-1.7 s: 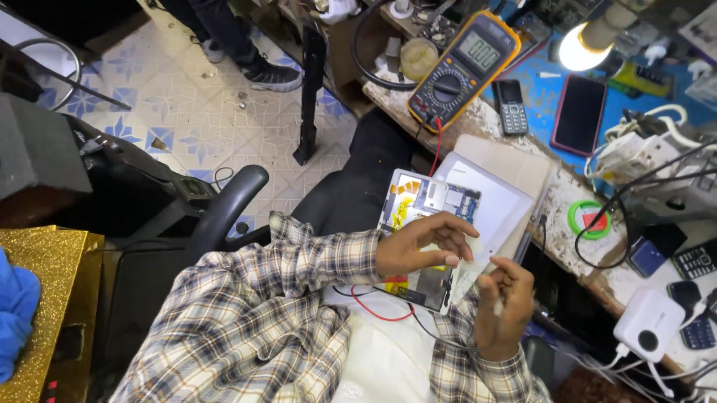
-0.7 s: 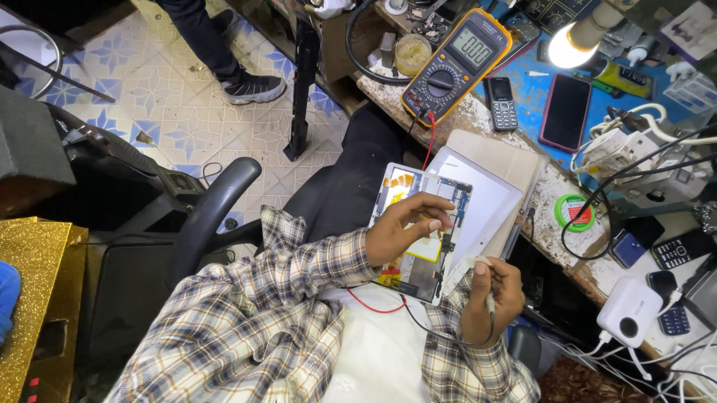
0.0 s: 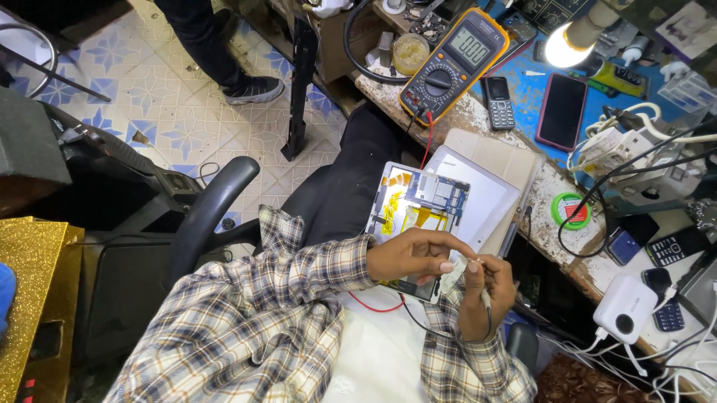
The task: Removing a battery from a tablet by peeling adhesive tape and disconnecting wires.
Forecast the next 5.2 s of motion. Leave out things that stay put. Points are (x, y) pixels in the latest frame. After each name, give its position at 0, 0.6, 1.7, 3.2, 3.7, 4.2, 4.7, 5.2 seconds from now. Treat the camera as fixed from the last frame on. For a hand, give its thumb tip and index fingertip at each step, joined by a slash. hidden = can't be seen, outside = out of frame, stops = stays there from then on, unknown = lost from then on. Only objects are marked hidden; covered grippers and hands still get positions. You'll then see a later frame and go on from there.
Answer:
grey multimeter probe with black lead: (485, 296) (486, 294) (465, 289) (473, 285) stops
piece of whitish adhesive tape: (451, 274) (450, 278) (445, 274) (387, 217) (372, 248) hidden hidden hidden
left hand: (451, 265)/(474, 256) (450, 267)/(471, 258) (447, 252)/(450, 253) (386, 208)/(395, 194) (378, 241)/(387, 232) (379, 235)/(392, 227) (409, 220)/(407, 217) (423, 217)/(434, 205)
right hand: (475, 265)/(473, 260) (471, 264)/(472, 259) (453, 265)/(448, 253) (465, 256)/(455, 245) stops

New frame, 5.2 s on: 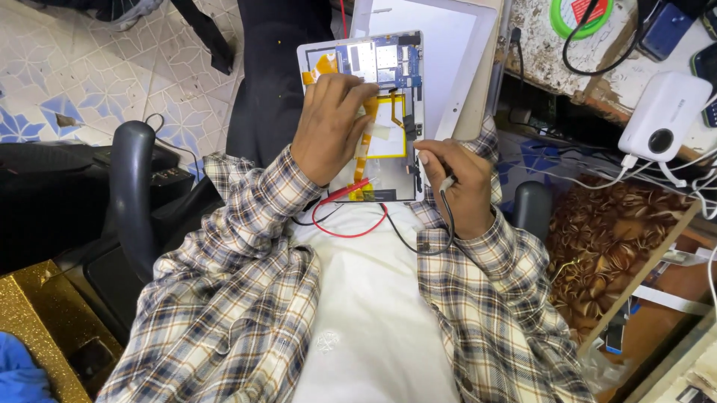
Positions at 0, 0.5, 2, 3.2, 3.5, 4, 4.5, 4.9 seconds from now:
grey multimeter probe with black lead: (446, 182) (440, 182) (420, 185) (407, 186) (406, 185) (406, 186) (405, 185) (382, 174)
orange ribbon cable with tape: (365, 140) (365, 140) (365, 140) (365, 140) (365, 140) (366, 134) (335, 139) (334, 155)
left hand: (368, 112)/(375, 90) (369, 124)/(372, 125) (347, 97)/(350, 103) (342, 169)/(344, 159) (356, 161)/(347, 145) (356, 156)/(354, 150) (328, 182)/(329, 171) (331, 218)/(331, 195)
right hand: (425, 152)/(418, 144) (419, 148)/(408, 143) (400, 164)/(396, 155) (393, 168)/(389, 162) (391, 168)/(390, 162) (391, 169)/(389, 161) (392, 170)/(389, 161) (384, 169)/(379, 141)

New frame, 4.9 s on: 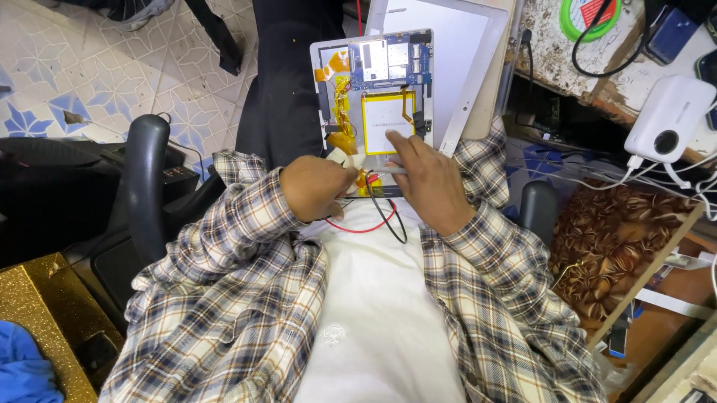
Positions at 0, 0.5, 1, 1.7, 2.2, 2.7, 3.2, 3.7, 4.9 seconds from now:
silver battery with yellow edges: (389, 123) (389, 123) (389, 123) (389, 123) (389, 123) (425, 126) stops
grey multimeter probe with black lead: (391, 170) (368, 186) (370, 184) hidden hidden hidden (414, 164) (406, 172) (427, 134)
orange ribbon cable with tape: (345, 150) (353, 164) (362, 170) (331, 137) (328, 140) (330, 140) stops
left hand: (339, 214)/(340, 191) (371, 102)/(367, 101) (368, 101)/(371, 97) (390, 117)/(404, 95) (381, 119)/(397, 107) (387, 113)/(402, 104) (384, 114)/(401, 104) (386, 119)/(402, 106) (419, 118)/(414, 115)
right hand: (393, 166)/(389, 138) (374, 189)/(360, 158) (378, 190)/(378, 175) (377, 188)/(379, 174) (377, 190)/(380, 180) (377, 193)/(379, 182) (416, 156)/(407, 140) (414, 180)/(420, 121) (419, 114)/(426, 117)

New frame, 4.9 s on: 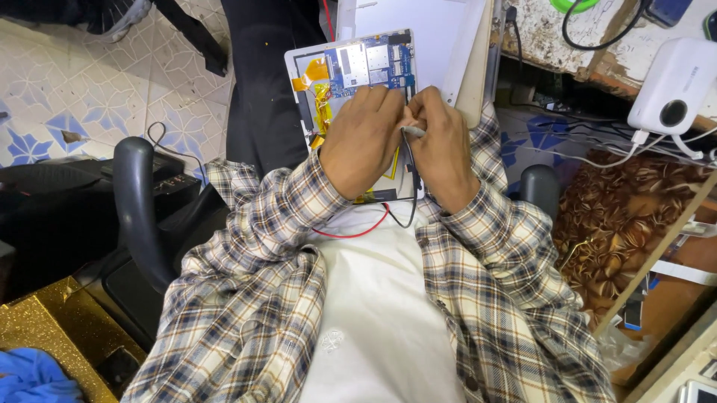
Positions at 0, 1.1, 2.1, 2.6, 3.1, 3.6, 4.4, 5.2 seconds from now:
silver battery with yellow edges: (387, 151) (397, 227) (399, 241) (398, 232) (397, 236) (395, 227) (432, 203) (431, 202)
grey multimeter probe with black lead: (413, 131) (472, 247) (470, 196) (478, 248) (481, 246) (489, 237) (497, 239) (498, 234)
left hand: (403, 116)/(398, 113) (350, 190)/(376, 184) (396, 207)/(405, 194) (382, 195)/(400, 185) (375, 198)/(398, 193) (384, 187)/(406, 187) (384, 176)/(397, 170) (372, 169)/(391, 155)
right hand: (404, 111)/(411, 113) (429, 221)/(434, 217) (454, 188)/(406, 189) (431, 217)/(431, 219) (435, 221)/(437, 224) (447, 209)/(442, 216) (463, 205)/(457, 194) (465, 201)/(454, 179)

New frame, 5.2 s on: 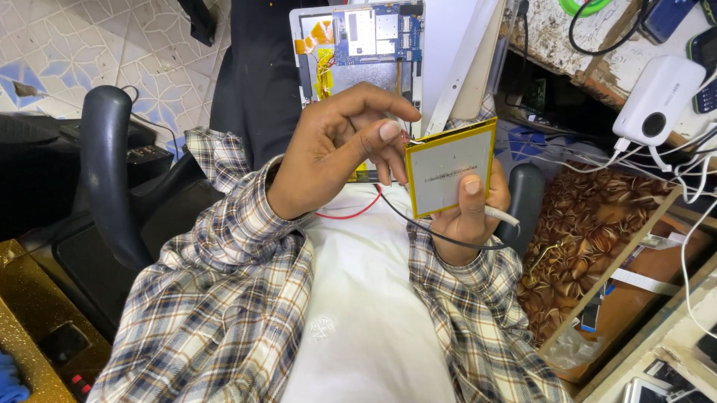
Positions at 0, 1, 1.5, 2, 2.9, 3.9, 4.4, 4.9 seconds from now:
silver battery with yellow edges: (450, 168) (447, 175) (462, 164) (437, 191) (435, 180) (435, 172) (461, 170) (445, 164)
grey multimeter probe with black lead: (501, 215) (444, 259) (445, 254) (464, 246) (461, 227) (486, 217) (502, 227) (489, 207)
left hand: (395, 127)/(413, 118) (426, 167)/(439, 159) (425, 175)/(442, 166) (436, 175)/(444, 158) (445, 159)/(453, 138) (423, 146)/(449, 125) (429, 139)/(434, 135) (419, 137)/(425, 139)
right hand: (474, 179)/(461, 159) (444, 188)/(447, 191) (461, 200)/(448, 201) (431, 199)/(449, 196) (433, 191)/(455, 181) (454, 182)/(469, 169) (481, 187)/(498, 162) (465, 174)/(453, 156)

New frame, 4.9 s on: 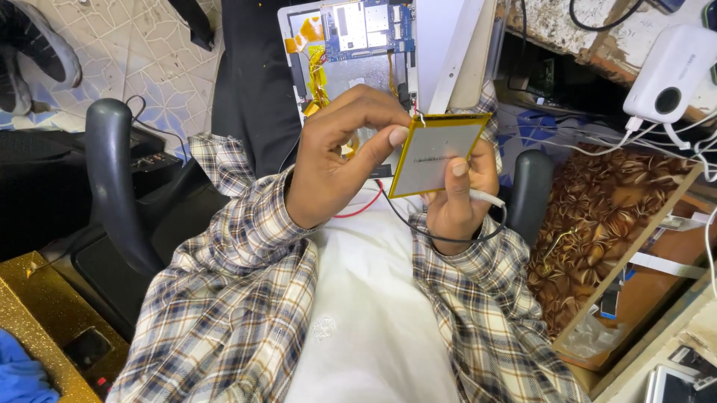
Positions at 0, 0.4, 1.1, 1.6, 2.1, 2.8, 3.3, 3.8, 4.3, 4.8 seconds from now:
silver battery with yellow edges: (438, 154) (452, 173) (442, 183) (439, 176) (442, 168) (454, 175) (465, 170) (463, 180) (471, 174) (417, 194)
grey multimeter probe with black lead: (485, 197) (481, 212) (488, 224) (488, 233) (483, 233) (491, 218) (498, 217) (503, 221) (508, 225) (509, 216)
left hand: (402, 129)/(410, 130) (399, 171)/(403, 163) (383, 162)/(392, 184) (386, 153)/(404, 146) (394, 163)/(417, 135) (397, 164)/(427, 145) (408, 171)/(433, 146) (409, 166)/(435, 149) (422, 183)/(440, 121) (405, 167)/(408, 142)
right hand: (458, 164)/(447, 146) (458, 174)/(471, 152) (473, 175)/(486, 161) (476, 192)/(488, 175) (478, 182)/(482, 176) (473, 185)/(498, 166) (484, 180)/(505, 169) (489, 184)/(505, 171) (497, 195)/(513, 183) (524, 221)/(518, 160)

